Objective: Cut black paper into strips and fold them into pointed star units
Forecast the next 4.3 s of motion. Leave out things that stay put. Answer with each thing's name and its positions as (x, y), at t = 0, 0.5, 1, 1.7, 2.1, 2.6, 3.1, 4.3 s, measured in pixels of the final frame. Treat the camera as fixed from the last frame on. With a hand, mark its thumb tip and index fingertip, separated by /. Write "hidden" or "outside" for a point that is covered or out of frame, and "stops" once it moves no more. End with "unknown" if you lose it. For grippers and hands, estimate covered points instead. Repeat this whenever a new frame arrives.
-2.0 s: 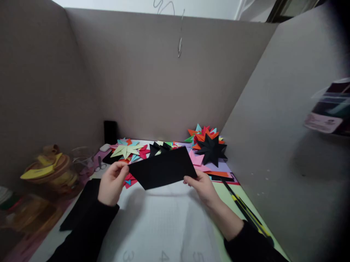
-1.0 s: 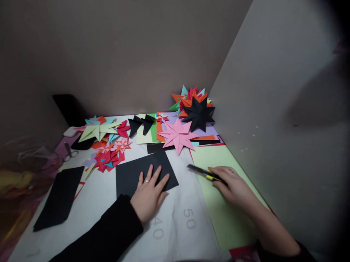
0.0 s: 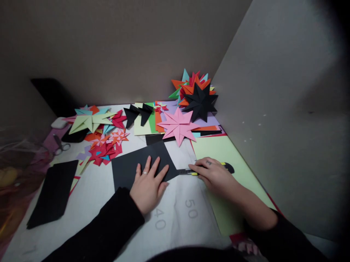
yellow and black utility knife: (203, 171) (195, 169) (197, 169) (200, 175) (201, 170) (201, 169) (199, 173) (181, 190)
black paper sheet: (143, 168) (143, 167) (143, 168) (143, 170) (146, 181) (147, 181) hidden hidden
right hand: (201, 172)/(189, 167) (194, 172)/(179, 167) (197, 174)/(182, 168) (198, 176)/(182, 170) (199, 171)/(184, 166) (199, 174)/(184, 168) (201, 178)/(184, 171) (181, 197)/(166, 191)

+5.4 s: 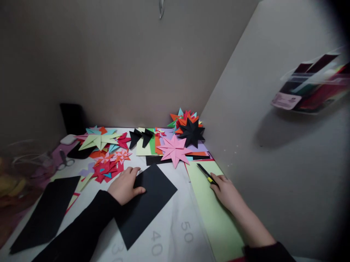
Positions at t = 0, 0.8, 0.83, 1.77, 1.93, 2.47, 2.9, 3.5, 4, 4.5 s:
yellow and black utility knife: (213, 182) (218, 193) stops
black paper sheet: (143, 202) (150, 174) (153, 175) (177, 167) (172, 170) (163, 178) (161, 180) (160, 181) (159, 183) (159, 193)
black paper half sheet: hidden (134, 223) (134, 223) (140, 212) (106, 205) (79, 207) (84, 201) (57, 210) stops
black paper strip: (48, 213) (48, 213) (48, 213) (48, 213) (48, 213) hidden hidden hidden (32, 207) (155, 201)
left hand: (143, 186)/(141, 170) (136, 166)/(134, 167) (137, 168)/(136, 169) (122, 192)/(118, 198) (85, 195)/(85, 205) (76, 209)/(78, 192) (71, 200)/(63, 195) (41, 217)/(32, 209) (7, 229)/(3, 224) (134, 202)/(144, 183)
right hand: (215, 182)/(209, 174) (166, 180)/(164, 171) (167, 178)/(166, 172) (181, 172)/(181, 172) (180, 173)/(179, 172) (175, 176)/(175, 174) (176, 176)/(175, 173) (174, 177)/(174, 173) (173, 179)/(172, 174) (171, 178)/(171, 171)

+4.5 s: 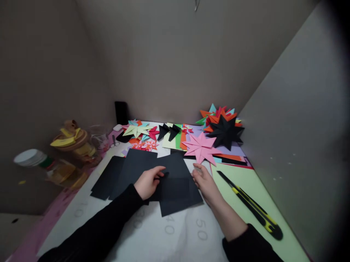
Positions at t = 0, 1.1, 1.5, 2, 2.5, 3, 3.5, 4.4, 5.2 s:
black paper sheet: (178, 182) (184, 153) (181, 168) (174, 155) (171, 154) (171, 156) (170, 156) (171, 162) (178, 168)
black paper strip: (173, 188) (182, 169) (178, 173) (166, 165) (164, 165) (166, 164) (165, 171) (170, 172) (177, 178)
left hand: (156, 182)/(166, 169) (161, 178)/(152, 150) (168, 171)/(169, 163) (153, 164)/(153, 166) (152, 164)/(150, 169) (152, 164)/(150, 170) (156, 165)/(153, 171) (163, 168)/(163, 171) (168, 174)/(165, 177)
right hand: (191, 172)/(193, 166) (198, 166)/(199, 161) (189, 171)/(189, 165) (183, 164)/(182, 162) (180, 166)/(178, 165) (182, 165)/(183, 169) (182, 166)/(190, 174) (186, 175)/(192, 181) (184, 176)/(182, 174)

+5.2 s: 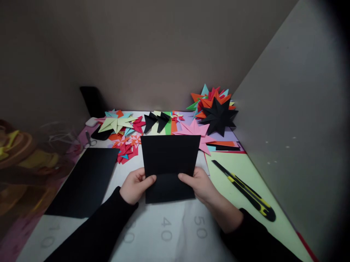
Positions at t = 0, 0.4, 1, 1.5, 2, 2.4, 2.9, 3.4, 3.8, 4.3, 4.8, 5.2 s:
black paper sheet: (170, 166) (179, 201) (180, 198) (173, 153) (161, 172) (160, 175) (158, 175) (159, 174) (155, 176) (159, 182) (153, 189) (151, 185)
black paper strip: (170, 192) (170, 178) (171, 156) (172, 142) hidden hidden hidden hidden hidden (159, 168) (161, 175) (107, 159)
left hand: (158, 177)/(156, 180) (156, 183)/(158, 178) (148, 179)/(153, 177) (149, 169)/(144, 178) (180, 219)/(183, 195) (181, 225)/(179, 192) (183, 222)/(176, 191) (160, 237)/(159, 204) (143, 189)/(151, 183) (138, 177)/(147, 163) (146, 184)/(149, 169) (85, 171)/(78, 165)
right hand: (178, 175)/(175, 172) (185, 180)/(179, 174) unknown

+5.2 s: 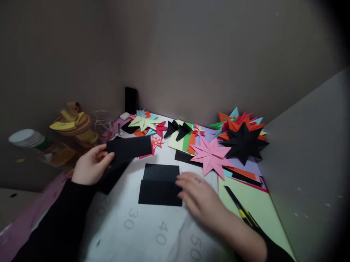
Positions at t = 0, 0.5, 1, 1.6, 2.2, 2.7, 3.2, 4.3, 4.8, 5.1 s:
yellow and black utility knife: (241, 210) (241, 210) (241, 210) (241, 206) (205, 185) (206, 188) (208, 191) (209, 203) (209, 195) (211, 197)
black paper sheet: (161, 185) (159, 185) (160, 185) (162, 181) (163, 175) (162, 175) (162, 175) (162, 174) (164, 182) (163, 182)
black paper strip: (129, 148) (129, 164) stops
left hand: (115, 154)/(111, 147) (155, 232)/(160, 203) (147, 232)/(144, 203) (154, 207)/(166, 186) (166, 198)/(170, 171) (167, 197)/(173, 174) (167, 196)/(174, 177) (169, 194)/(174, 175) (164, 192)/(175, 182) (165, 190)/(176, 180)
right hand: (181, 194)/(175, 181) (157, 244)/(158, 202) (168, 231)/(174, 202) (246, 215)/(244, 203) (198, 183)/(192, 172) (198, 184)/(192, 173) (199, 189)/(190, 181) (200, 203)/(190, 194) (201, 196)/(191, 188) (204, 199)/(192, 191)

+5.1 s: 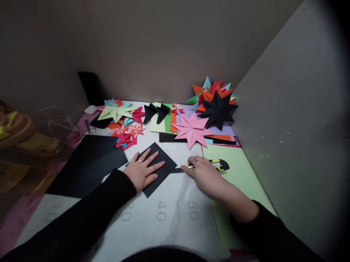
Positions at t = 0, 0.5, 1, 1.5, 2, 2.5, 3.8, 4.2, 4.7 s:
yellow and black utility knife: (199, 167) (193, 172) (177, 198) (212, 166) (220, 169) stops
black paper sheet: (152, 168) (152, 168) (151, 169) (153, 168) (149, 166) (151, 165) (162, 156) (160, 157) (161, 159)
black paper strip: hidden hidden hidden (158, 176) (86, 173) (81, 174) stops
left hand: (155, 175)/(164, 163) (155, 175)/(164, 163) (154, 174)/(161, 162) (152, 184)/(148, 172) (88, 174)/(90, 160) (131, 186)/(135, 172) (152, 167)/(150, 159) (152, 163)/(147, 173) (152, 165)/(149, 175)
right hand: (192, 170)/(181, 167) (184, 176)/(175, 173) (170, 202)/(161, 198) (208, 165)/(201, 157) (169, 166)/(165, 154) (165, 162)/(162, 148) (179, 156)/(185, 163) (179, 155)/(182, 159) (180, 154)/(187, 158)

